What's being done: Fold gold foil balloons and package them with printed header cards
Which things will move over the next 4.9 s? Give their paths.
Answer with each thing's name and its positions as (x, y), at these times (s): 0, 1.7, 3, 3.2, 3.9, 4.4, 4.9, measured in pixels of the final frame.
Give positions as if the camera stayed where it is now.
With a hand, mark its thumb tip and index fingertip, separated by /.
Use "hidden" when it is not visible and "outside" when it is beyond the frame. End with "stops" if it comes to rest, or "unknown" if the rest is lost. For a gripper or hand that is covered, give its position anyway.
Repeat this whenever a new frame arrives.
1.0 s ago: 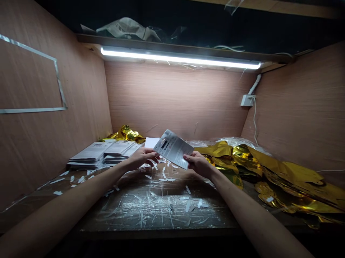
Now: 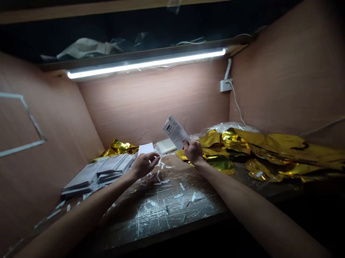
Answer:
printed header card: (176, 133) (176, 143) (163, 159) (164, 156) (168, 150) (167, 150) (164, 151)
clear plastic sleeve: (166, 145) (157, 139) (142, 145) (147, 146) (149, 148) (150, 148) (153, 151)
left hand: (159, 158)/(160, 158) (162, 135)/(161, 135) (145, 152)/(148, 149) (145, 152)/(150, 150) (147, 153)/(153, 151) (150, 155)/(154, 153) (152, 155)/(156, 155)
right hand: (184, 140)/(182, 143) (182, 148)/(182, 153) (172, 161)/(178, 164) (173, 159)/(179, 160) (176, 153)/(182, 155) (175, 152)/(181, 154) (171, 155)/(177, 159)

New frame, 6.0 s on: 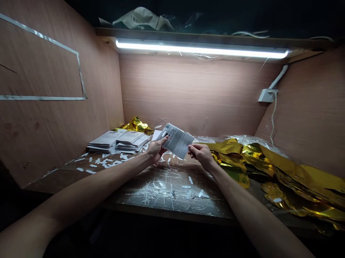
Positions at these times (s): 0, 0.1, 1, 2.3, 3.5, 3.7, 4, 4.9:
printed header card: (177, 140) (177, 141) (173, 140) (176, 149) (176, 148) (175, 146) (177, 143) (173, 142)
clear plastic sleeve: (177, 140) (177, 141) (174, 141) (177, 149) (177, 148) (176, 146) (178, 143) (174, 143)
left hand: (169, 138)/(170, 137) (170, 139)/(170, 138) (178, 146)/(179, 148) (164, 145)/(161, 146) (170, 145)/(168, 146) (170, 143)/(168, 144) (170, 142)/(168, 143) (165, 138)/(167, 137)

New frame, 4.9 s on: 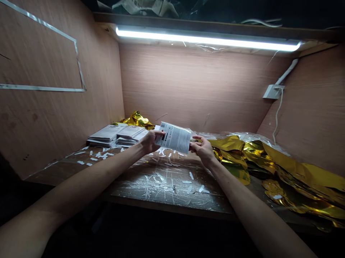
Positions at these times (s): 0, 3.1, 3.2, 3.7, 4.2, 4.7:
printed header card: (174, 138) (170, 149) (170, 148) (168, 150) (170, 144) (169, 139)
clear plastic sleeve: (175, 138) (170, 149) (170, 148) (168, 150) (172, 146) (170, 141)
thin plastic straw: hidden hidden hidden hidden (214, 115) (192, 138)
left hand: (167, 133)/(168, 132) (173, 143)/(161, 141) (174, 142)/(163, 140) (171, 140)/(167, 147) (167, 137)/(171, 138) (163, 136)/(168, 134)
right hand: (188, 142)/(193, 138) (235, 135)/(234, 137) (235, 135)/(234, 137) (233, 134)/(231, 134) (215, 112)/(219, 110) (199, 136)/(201, 134)

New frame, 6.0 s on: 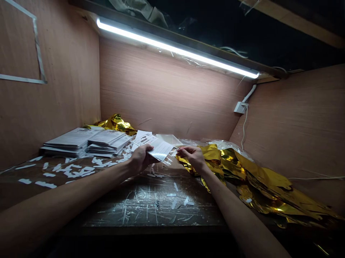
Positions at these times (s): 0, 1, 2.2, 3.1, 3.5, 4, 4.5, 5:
printed header card: (157, 147) (159, 152) (161, 144) (159, 149) (160, 157) (163, 164) (166, 165) (166, 164)
clear plastic sleeve: (158, 149) (160, 155) (161, 146) (159, 151) (160, 158) (163, 164) (166, 165) (166, 164)
thin plastic straw: (177, 148) (172, 155) hidden hidden hidden hidden hidden hidden
left hand: (154, 148)/(157, 145) (155, 153)/(160, 151) (161, 156)/(163, 148) (160, 157)/(158, 156) unknown
right hand: (180, 150)/(179, 149) (177, 157)/(174, 151) (164, 164)/(162, 164) (205, 142)/(206, 144) (172, 166)/(170, 166) (171, 173)/(173, 171) (186, 148)/(187, 149) (172, 171)/(171, 167)

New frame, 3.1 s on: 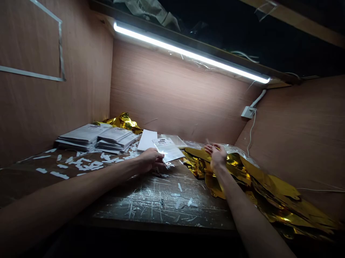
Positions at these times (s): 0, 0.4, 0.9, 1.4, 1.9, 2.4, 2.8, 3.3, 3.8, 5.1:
printed header card: (168, 150) (168, 157) (171, 164) (174, 165) (174, 165) (171, 168) (178, 168) (172, 138) (110, 133) (89, 132)
clear plastic sleeve: (168, 151) (168, 158) (171, 164) (174, 165) (174, 165) (171, 168) (178, 168) (172, 138) (110, 133) (89, 132)
right hand: (211, 146)/(213, 148) (178, 167)/(176, 167) (177, 175)/(178, 172) (192, 151)/(193, 152) (178, 172)/(177, 169) (182, 174)/(179, 172) (181, 166)/(176, 163) (187, 157)/(183, 155) (185, 164)/(180, 161) (208, 182)/(206, 184)

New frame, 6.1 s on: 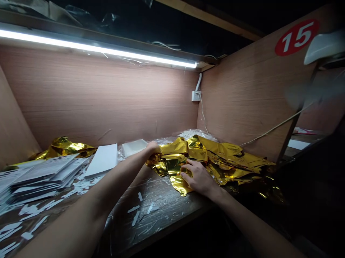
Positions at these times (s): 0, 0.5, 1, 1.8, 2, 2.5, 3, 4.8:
gold foil balloon: (169, 149) (172, 149) (170, 148) (167, 147) (169, 147) (182, 140) hidden hidden
right hand: (182, 173)/(180, 169) (185, 171)/(183, 166) (184, 175)/(181, 169) (185, 176)/(182, 175) (184, 176)/(182, 175) (184, 176)/(182, 175) (181, 179)/(180, 173) (188, 148)/(188, 145)

